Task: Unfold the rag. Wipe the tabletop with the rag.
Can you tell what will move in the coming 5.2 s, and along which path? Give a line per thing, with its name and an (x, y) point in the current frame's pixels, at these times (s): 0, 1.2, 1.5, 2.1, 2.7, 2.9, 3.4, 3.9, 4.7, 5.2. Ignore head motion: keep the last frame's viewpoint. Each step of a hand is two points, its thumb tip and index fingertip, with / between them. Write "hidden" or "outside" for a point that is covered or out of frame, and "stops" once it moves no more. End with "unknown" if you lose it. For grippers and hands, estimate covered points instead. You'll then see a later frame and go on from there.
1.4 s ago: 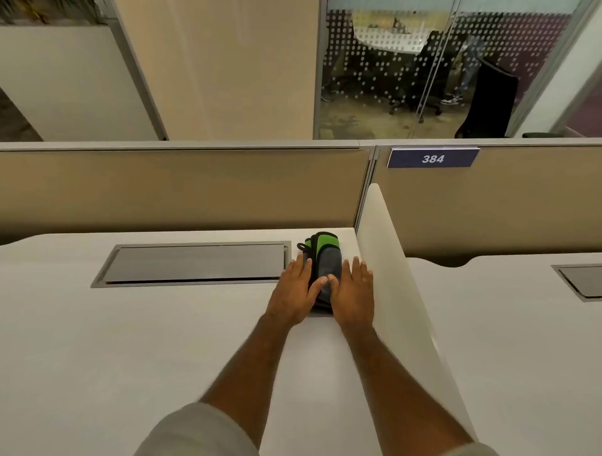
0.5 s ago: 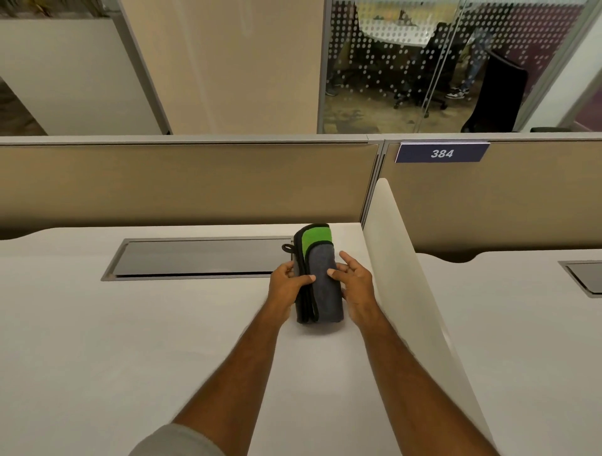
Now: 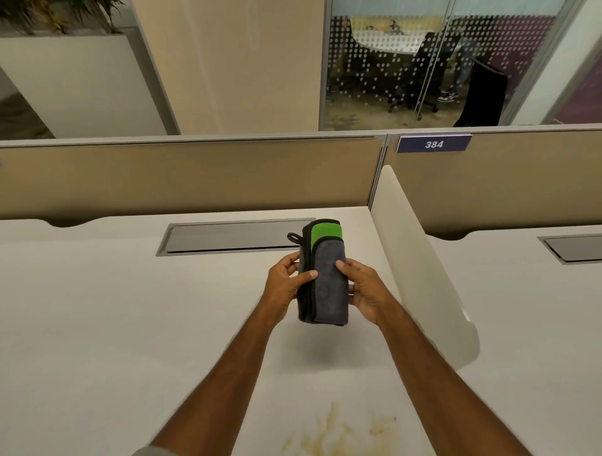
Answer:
gray and green rag: (324, 273) (288, 430) (293, 429) (293, 429) (380, 435) (418, 393) outside outside outside (320, 450)
left hand: (316, 270)/(304, 254) (283, 397)/(283, 372) (262, 374)/(263, 355) (239, 368)/(242, 357) (298, 403)/(300, 394) (308, 418)/(302, 392) (258, 441)/(258, 399) (239, 438)/(233, 392) (239, 432)/(234, 391) (239, 429)/(235, 391)
right hand: (333, 261)/(329, 262) (310, 404)/(286, 386) (323, 410)/(315, 392) (343, 422)/(337, 398) (398, 398)/(390, 388) (413, 363)/(405, 350) outside outside/(354, 407) outside (277, 452)/(284, 402)

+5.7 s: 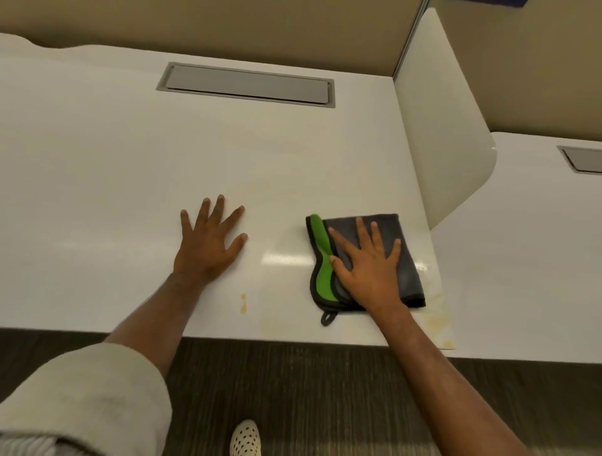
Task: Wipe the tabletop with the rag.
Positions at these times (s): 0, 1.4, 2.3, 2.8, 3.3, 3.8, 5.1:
gray and green rag: (364, 263) (302, 273) (286, 290) (286, 276) (284, 258) (288, 258) (278, 279)
left hand: (242, 234)/(238, 207) (219, 243)/(215, 215) (218, 242)/(216, 216) (210, 237)/(202, 209) stops
right hand: (332, 257)/(334, 228) (276, 286)/(256, 264) (260, 317)/(238, 288) (256, 298)/(238, 270) (247, 272)/(240, 237) (249, 265)/(255, 227) (223, 279)/(255, 235)

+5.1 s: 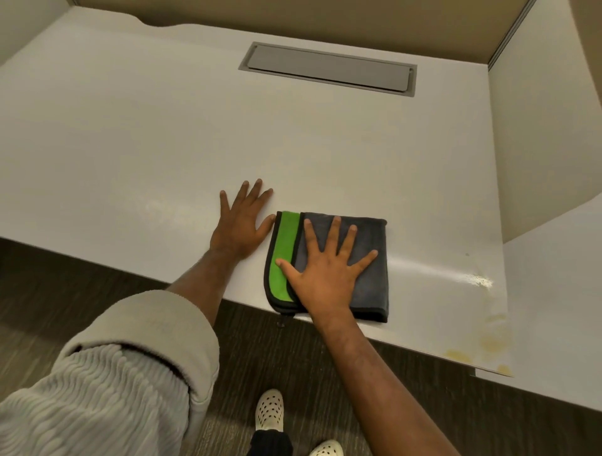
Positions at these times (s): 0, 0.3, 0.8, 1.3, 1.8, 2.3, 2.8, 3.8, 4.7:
gray and green rag: (329, 266) (355, 244) (367, 290) (353, 248) (417, 269) (413, 261) (442, 297) (443, 276) (475, 330)
left hand: (270, 216)/(267, 189) (270, 216)/(267, 189) (270, 215)/(267, 189) (273, 216)/(269, 192) (348, 238)/(345, 207) stops
right hand: (279, 257)/(314, 220) (313, 228)/(345, 200) (324, 276)/(351, 242) (318, 230)/(339, 204) (384, 253)/(399, 223) (373, 246)/(386, 215) (402, 283)/(411, 250) (404, 262)/(409, 232) (431, 315)/(442, 279)

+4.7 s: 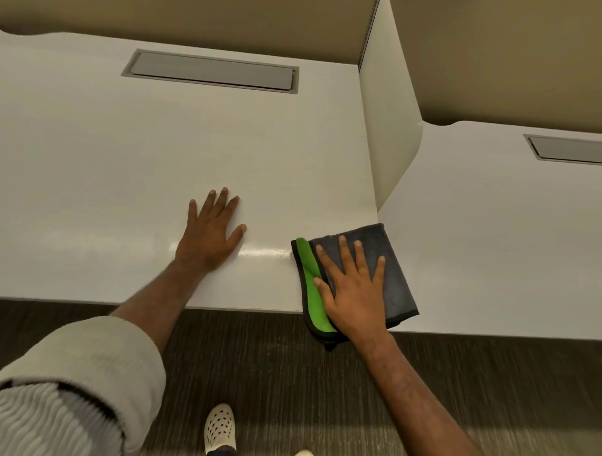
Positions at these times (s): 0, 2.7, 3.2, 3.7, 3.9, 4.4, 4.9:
gray and green rag: (354, 282) (442, 304) (427, 298) (410, 293) (401, 282) (383, 279) (379, 275)
left hand: (240, 225)/(234, 197) (360, 229)/(347, 202) unknown
right hand: (317, 277)/(323, 244) (429, 321)/(423, 316) unknown

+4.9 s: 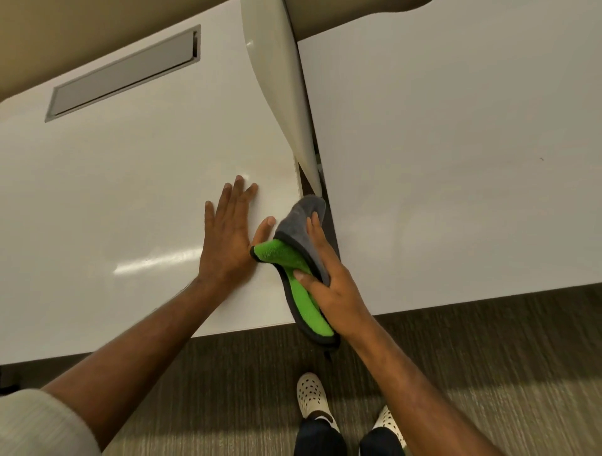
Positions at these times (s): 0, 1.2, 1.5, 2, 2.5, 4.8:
gray and green rag: (301, 266) (305, 272) (303, 237) (324, 302) (325, 267) hidden
left hand: (270, 219)/(251, 184) (259, 214)/(251, 184) (259, 213)/(252, 185) (258, 213)/(250, 184) (258, 214)/(250, 184) (261, 264)/(278, 213)
right hand: (295, 271)/(311, 218) (299, 272)/(311, 225) (300, 234)/(303, 210) (318, 299)/(308, 292) (319, 267)/(311, 264) unknown

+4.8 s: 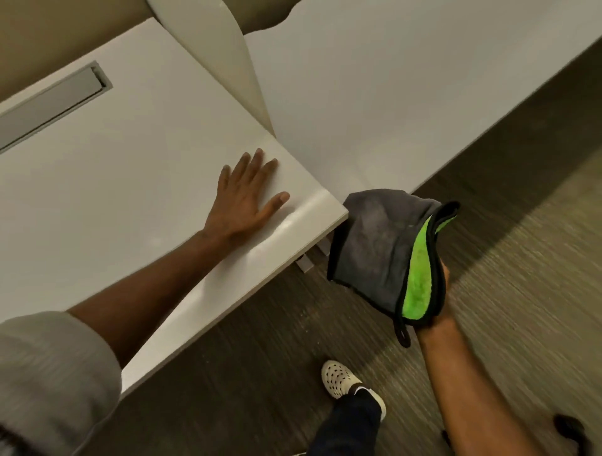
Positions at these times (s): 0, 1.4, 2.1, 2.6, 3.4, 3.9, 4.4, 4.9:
gray and green rag: hidden (221, 349) (243, 287) (279, 253) (306, 232) (264, 269) (286, 251) (174, 341)
left hand: (283, 194)/(271, 159) (225, 241)/(250, 208) (225, 235)/(251, 206) stops

